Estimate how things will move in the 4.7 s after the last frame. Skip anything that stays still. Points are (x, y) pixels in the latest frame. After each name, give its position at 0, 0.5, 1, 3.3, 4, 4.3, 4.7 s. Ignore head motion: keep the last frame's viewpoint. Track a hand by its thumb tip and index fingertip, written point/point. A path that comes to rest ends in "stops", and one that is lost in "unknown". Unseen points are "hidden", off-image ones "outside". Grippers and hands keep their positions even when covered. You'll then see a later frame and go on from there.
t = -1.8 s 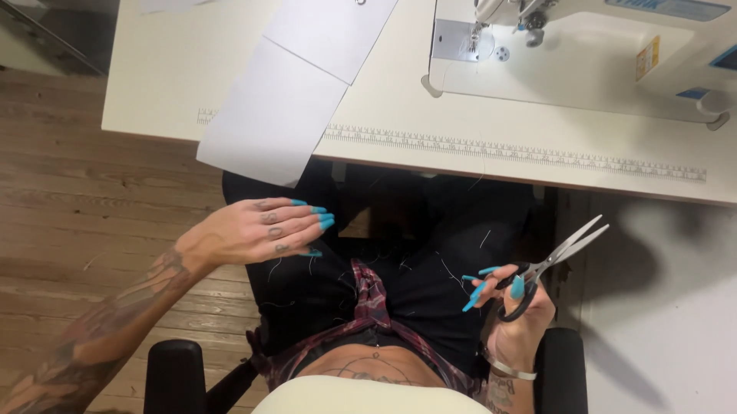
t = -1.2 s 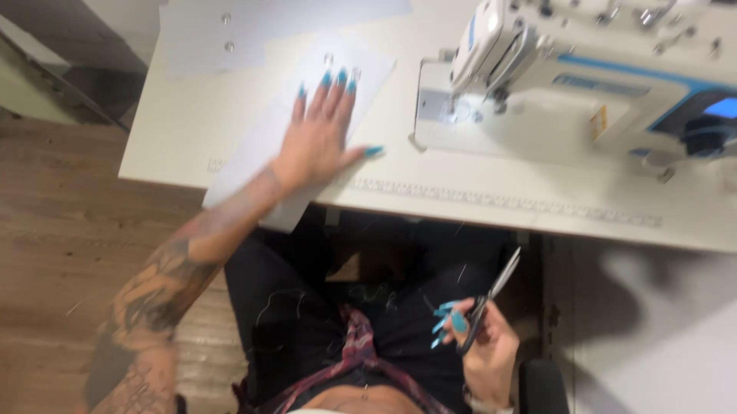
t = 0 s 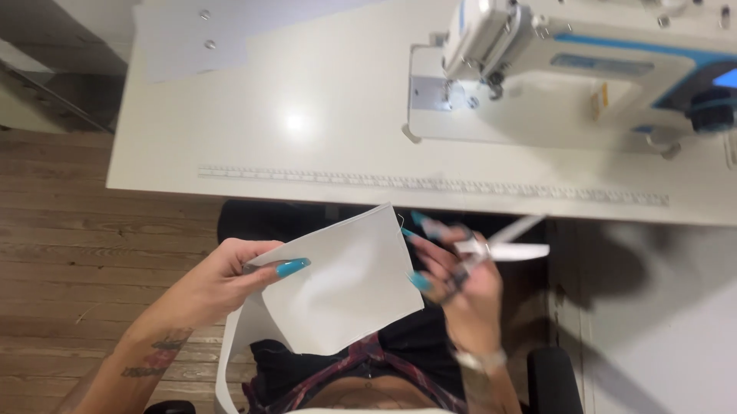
black-handled scissors: (484, 252) (584, 243) (473, 265) (281, 253) (229, 158) (232, 130) (166, 113)
long white sewn fabric panel with eyelets: (334, 285) (323, 290) (307, 242) hidden hidden hidden hidden
left hand: (289, 264)/(300, 283) (284, 263)/(294, 282) (259, 206)/(286, 196) unknown
right hand: (440, 260)/(445, 239) (518, 222)/(548, 223) (407, 274)/(436, 239) (301, 241)/(323, 218) (282, 173)/(285, 152) (278, 164)/(284, 148) (231, 170)/(233, 160)

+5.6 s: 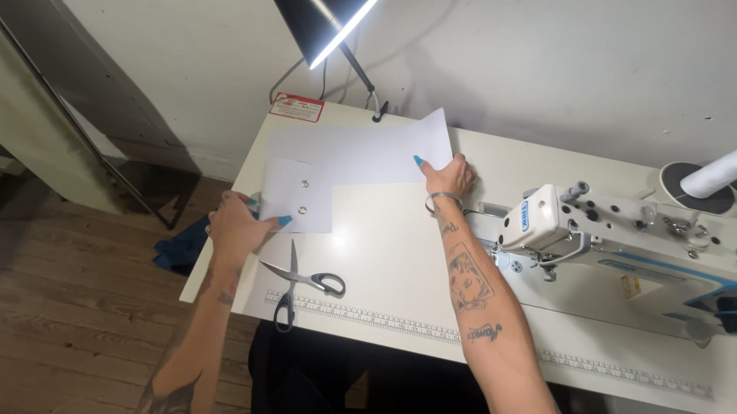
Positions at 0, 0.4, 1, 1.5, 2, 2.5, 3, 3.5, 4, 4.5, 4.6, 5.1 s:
small white fabric square with two eyelets: (296, 195) (283, 194) (236, 161) (331, 265) (365, 227) (379, 223) (383, 230) stops
long plain white fabric strip: (363, 153) (368, 160) (392, 188) (461, 340) (492, 350) outside outside outside outside outside outside outside
left hand: (283, 220)/(249, 205) (257, 217)/(242, 200) (237, 212)/(214, 207) (339, 308)/(319, 305) (350, 237)/(343, 256) (433, 255)/(419, 228) (500, 275)/(478, 276) (505, 285)/(503, 248) (498, 302)/(475, 253) (521, 294)/(509, 252) (508, 282)/(498, 244) (552, 355)/(556, 308)
right hand: (422, 164)/(449, 160) (454, 167)/(455, 169) (477, 180)/(473, 185) (539, 392)/(529, 388) (604, 412)/(585, 403) outside outside outside outside outside outside outside

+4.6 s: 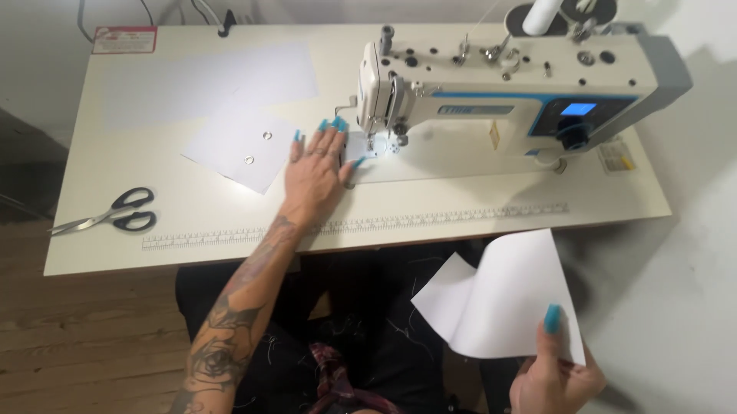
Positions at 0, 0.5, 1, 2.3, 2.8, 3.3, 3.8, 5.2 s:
small white fabric square with two eyelets: (243, 147) (243, 147) (243, 147) (222, 105) (314, 217) (343, 197) (343, 191) (334, 196)
long plain white fabric strip: (501, 299) (457, 289) (367, 250) (265, 201) (265, 201) (265, 201) (265, 201) (269, 205)
left hand: (360, 155)/(349, 122) (349, 188)/(372, 154) (260, 274)/(265, 244) (186, 127)/(99, 25) (287, 226)/(276, 169) (289, 196)/(284, 199) (301, 207)/(291, 222) (282, 198)/(282, 168)
right hand: (554, 306)/(545, 323) (499, 293)/(494, 338) (474, 210)/(477, 207) (326, 224)/(352, 179) (338, 221)/(343, 206) (375, 205)/(382, 191) (376, 183)/(389, 153) (323, 250)/(332, 209)

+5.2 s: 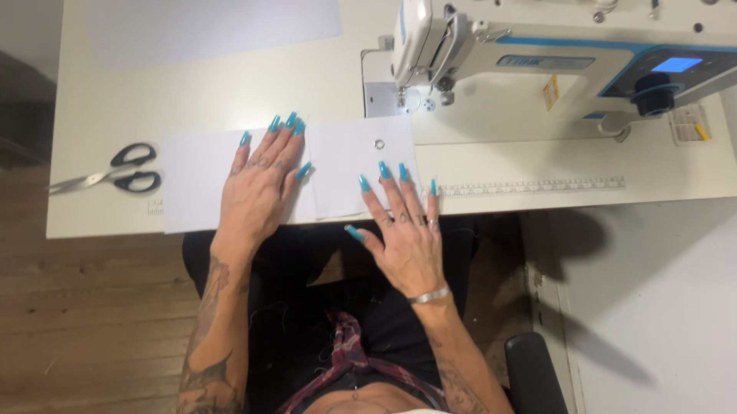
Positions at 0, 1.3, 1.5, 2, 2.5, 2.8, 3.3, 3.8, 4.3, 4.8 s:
left hand: (304, 169)/(304, 132) (307, 172)/(306, 135) (307, 172)/(306, 135) (306, 173)/(307, 136) (307, 172)/(306, 137) (307, 173)/(306, 137) (307, 173)/(307, 135) (305, 171)/(305, 134) (306, 171)/(304, 132) (375, 181)/(380, 145)
right hand: (352, 231)/(362, 184) (359, 231)/(370, 185) (360, 230)/(371, 184) (360, 229)/(371, 183) (360, 230)/(371, 183) (359, 230)/(370, 184) (359, 229)/(370, 183) (358, 228)/(369, 182) (358, 227)/(368, 181) (364, 229)/(384, 183)

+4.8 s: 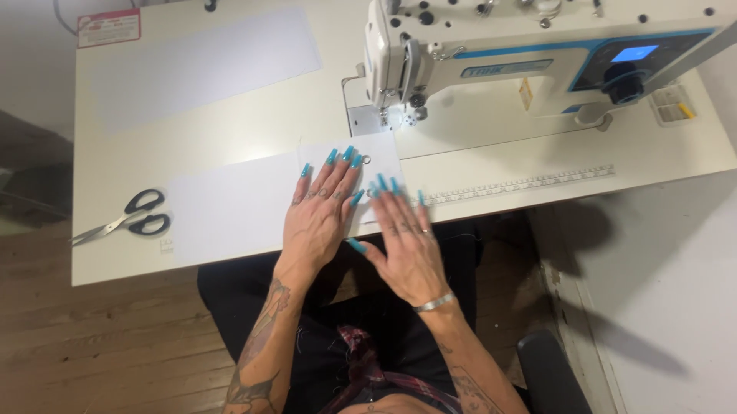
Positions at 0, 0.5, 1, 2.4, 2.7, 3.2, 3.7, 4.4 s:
small white fabric square with two eyelets: (351, 184) (345, 175) (345, 158) (342, 152) (342, 160) (347, 171) stops
long plain white fabric strip: (287, 200) (278, 195) (282, 173) (277, 167) (276, 176) (277, 191) stops
left hand: (360, 198)/(360, 164) (354, 187)/(354, 153) (351, 175)/(353, 140) (345, 170)/(347, 136) (348, 175)/(348, 142) (364, 200)/(368, 166) (356, 198)/(364, 171) (355, 199)/(363, 171)
right hand: (354, 244)/(368, 199) (361, 238)/(382, 189) (361, 221)/(382, 174) (358, 219)/(380, 173) (360, 221)/(380, 175) (388, 237)/(410, 193) (398, 246)/(414, 207) (382, 243)/(401, 201)

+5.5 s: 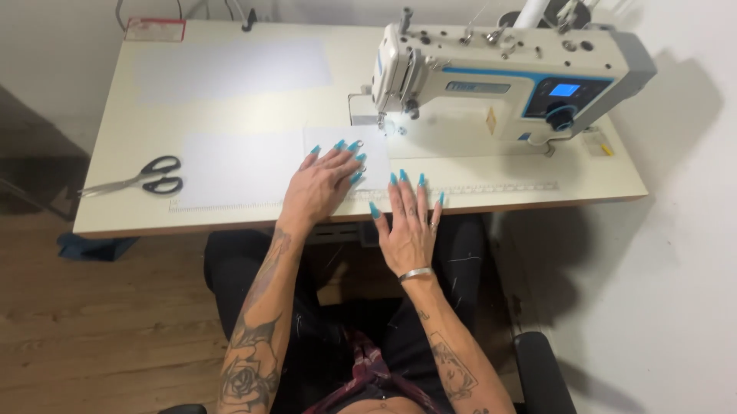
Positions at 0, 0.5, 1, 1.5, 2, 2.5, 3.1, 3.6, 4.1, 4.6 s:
small white fabric square with two eyelets: (346, 161) (349, 155) (350, 138) (347, 122) (346, 108) (345, 92) (340, 87) (344, 85) (350, 99) (350, 134)
long plain white fabric strip: (286, 167) (289, 163) (293, 143) (292, 126) (293, 112) (294, 97) (288, 93) (296, 90) (303, 129) (337, 171)
left hand: (354, 176)/(366, 159) (357, 173)/(367, 156) (356, 155)/(361, 139) (354, 138)/(359, 123) (352, 126)/(359, 110) (349, 112)/(357, 97) (337, 108)/(350, 92) (313, 108)/(329, 89) (339, 126)/(335, 104) (346, 169)/(347, 142)
right hand: (375, 211)/(391, 182) (375, 206)/(393, 178) (377, 183)/(390, 165) (376, 164)/(387, 151) (374, 150)/(387, 138) (376, 173)/(390, 146) (375, 177)/(389, 147) (389, 165)/(396, 150) (404, 157)/(406, 149) (365, 177)/(375, 153)

